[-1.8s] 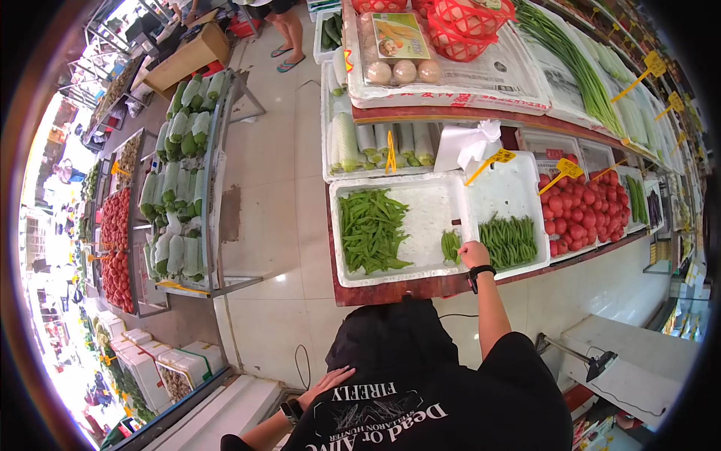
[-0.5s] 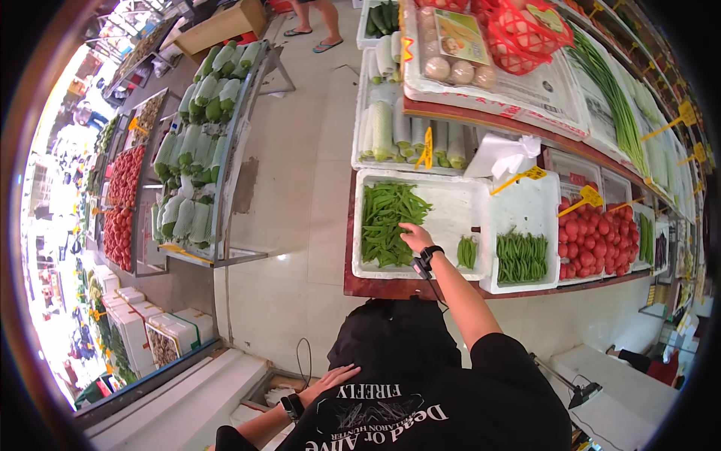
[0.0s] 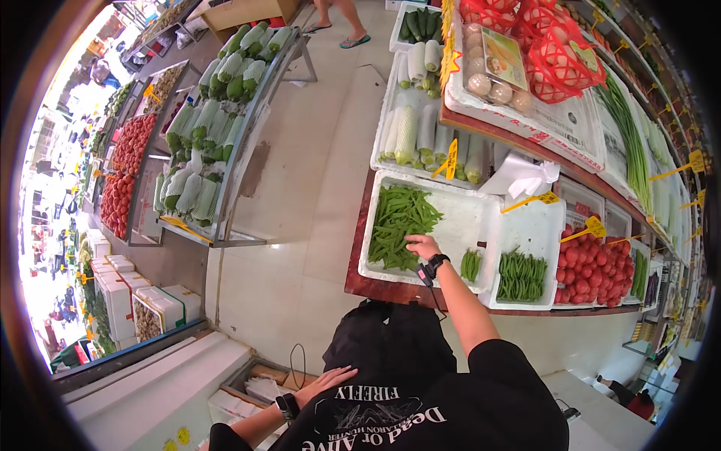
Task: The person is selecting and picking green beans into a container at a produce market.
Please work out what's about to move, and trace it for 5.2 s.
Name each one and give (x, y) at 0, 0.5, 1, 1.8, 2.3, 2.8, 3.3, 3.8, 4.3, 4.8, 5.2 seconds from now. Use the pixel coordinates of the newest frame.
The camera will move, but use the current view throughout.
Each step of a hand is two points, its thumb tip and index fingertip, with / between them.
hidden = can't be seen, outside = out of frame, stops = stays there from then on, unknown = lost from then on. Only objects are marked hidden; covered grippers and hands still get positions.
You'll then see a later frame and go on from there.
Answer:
flat green bean pod: (403, 244) (450, 261) (471, 262) hidden hidden hidden hidden hidden hidden hidden hidden
flat green bean pod: hidden hidden hidden hidden (443, 234) (477, 265) hidden hidden hidden hidden hidden
flat green bean pod: hidden hidden hidden hidden hidden hidden hidden hidden (419, 237) (480, 263) (476, 259)
right hand: (406, 246)/(405, 237) (455, 263)/(452, 257) (475, 271)/(475, 266) (410, 243)/(408, 227) (449, 242)/(444, 238) (477, 271)/(478, 274) (421, 242)/(419, 236) (403, 234)/(404, 221) (425, 237)/(424, 223) (486, 262)/(482, 259) (475, 269)/(474, 267)

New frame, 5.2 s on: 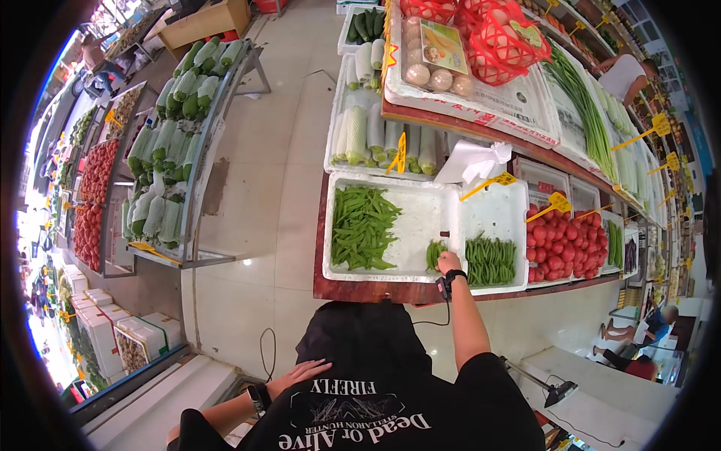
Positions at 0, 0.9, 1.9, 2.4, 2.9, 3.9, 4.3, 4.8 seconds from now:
flat green bean pod: hidden (376, 256) (441, 254) (437, 257) hidden hidden hidden hidden
flat green bean pod: hidden hidden hidden hidden hidden (378, 254) (404, 241) (444, 242)
right hand: (440, 259)/(439, 257) (380, 259)/(378, 256) (439, 261)/(440, 255) (433, 263)/(434, 264) (368, 264)/(368, 255) (380, 260)/(377, 257) (414, 261)/(412, 253) (443, 262)/(446, 251)

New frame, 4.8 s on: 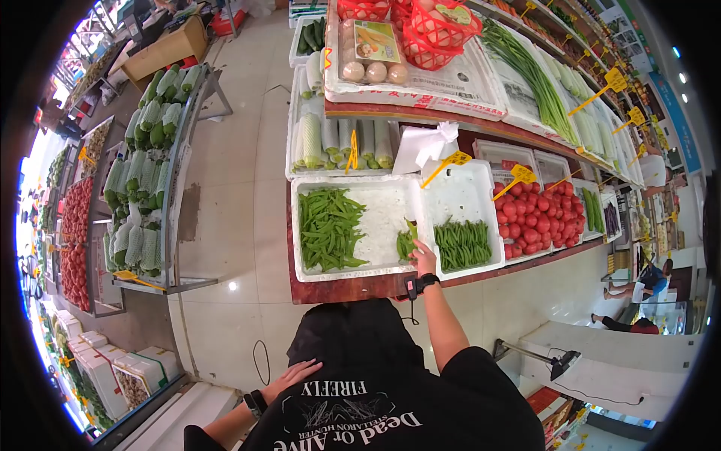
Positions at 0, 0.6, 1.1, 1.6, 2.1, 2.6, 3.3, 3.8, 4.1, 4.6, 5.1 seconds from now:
flat green bean pod: (411, 230) (411, 248) (410, 243) hidden hidden hidden hidden hidden hidden hidden hidden
flat green bean pod: hidden hidden hidden hidden (341, 245) (349, 247) (393, 244) (393, 248) (393, 248) (393, 248) hidden
right hand: (413, 250)/(414, 239) (414, 254)/(412, 253) (409, 250)/(409, 252) (392, 243)/(394, 237) (343, 247)/(341, 242) (352, 244)/(347, 240) (396, 252)/(395, 253) (366, 249)/(367, 245) (339, 254)/(342, 244) (335, 251)/(337, 242) (354, 254)/(350, 250)

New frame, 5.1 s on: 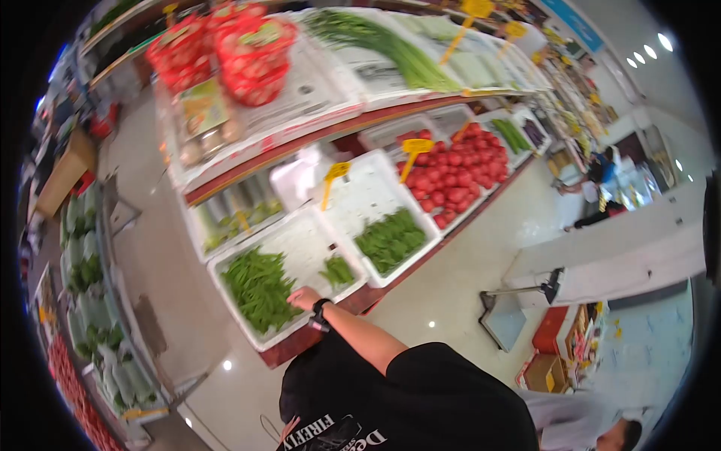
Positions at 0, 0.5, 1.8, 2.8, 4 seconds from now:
flat green bean pod: hidden hidden hidden (287, 305) (315, 269)
right hand: (292, 304)/(288, 302) (307, 314)/(305, 312) (314, 323)/(310, 316) (291, 305)/(287, 301) (323, 276)/(322, 275)

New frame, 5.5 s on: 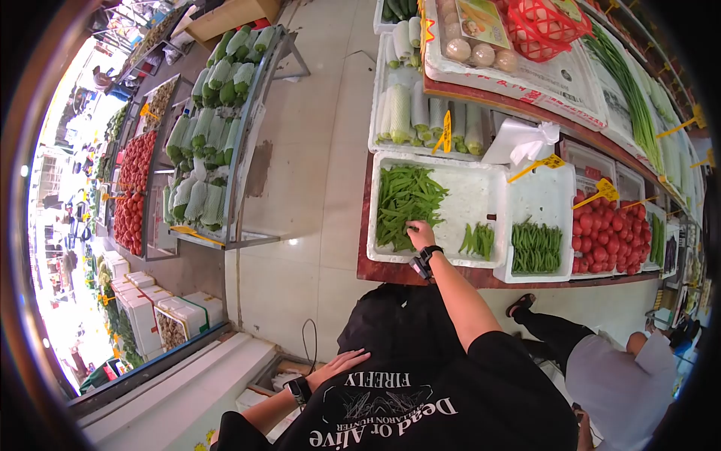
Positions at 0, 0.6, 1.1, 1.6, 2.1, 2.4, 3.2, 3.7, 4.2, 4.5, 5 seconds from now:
flat green bean pod: (410, 227) (452, 223) (465, 241) hidden hidden hidden hidden hidden hidden hidden hidden
flat green bean pod: hidden hidden hidden hidden hidden (423, 232) (464, 228) hidden hidden hidden hidden
flat green bean pod: hidden hidden hidden hidden hidden hidden hidden hidden (416, 233) (456, 240) (447, 248)
right hand: (407, 229)/(407, 223) (465, 224)/(460, 224) (467, 237)/(471, 243) (453, 238)/(457, 231) (412, 243)/(412, 230) (424, 237)/(422, 230) (455, 237)/(457, 232) (401, 244)/(396, 232) (414, 236)/(415, 227) (456, 231)/(461, 230) (467, 235)/(466, 228)

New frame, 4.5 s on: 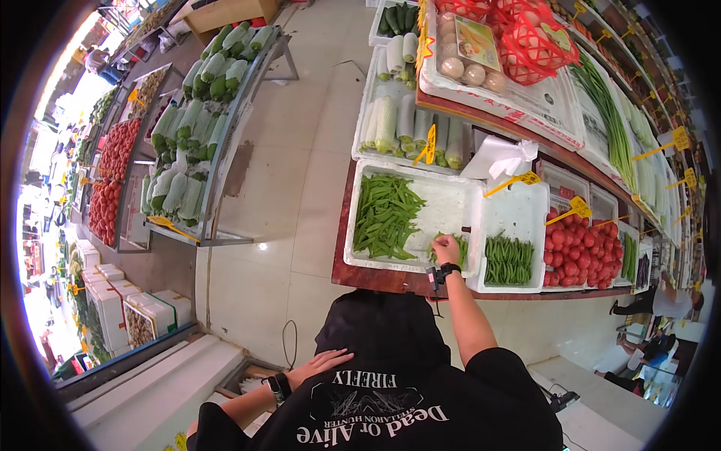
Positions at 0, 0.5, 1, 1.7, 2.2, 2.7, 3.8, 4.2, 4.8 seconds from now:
flat green bean pod: (431, 249) (423, 257) (419, 268) (410, 292) (426, 286) (436, 261) hidden hidden hidden
left hand: (336, 391)/(350, 360) (336, 388)/(349, 356) (337, 293)/(336, 267) (411, 298)/(409, 287) (418, 289)/(415, 282) (406, 281)/(404, 272) (342, 324)/(338, 318) (344, 330)/(340, 324) (354, 309)/(350, 304)
right hand: (432, 241)/(436, 240) (442, 244)/(442, 238) (422, 267)/(420, 258) (425, 292)/(421, 288) (438, 288)/(436, 280) (453, 261)/(454, 258) (397, 231)/(396, 222) (398, 226)/(396, 218) (402, 220)/(403, 217)

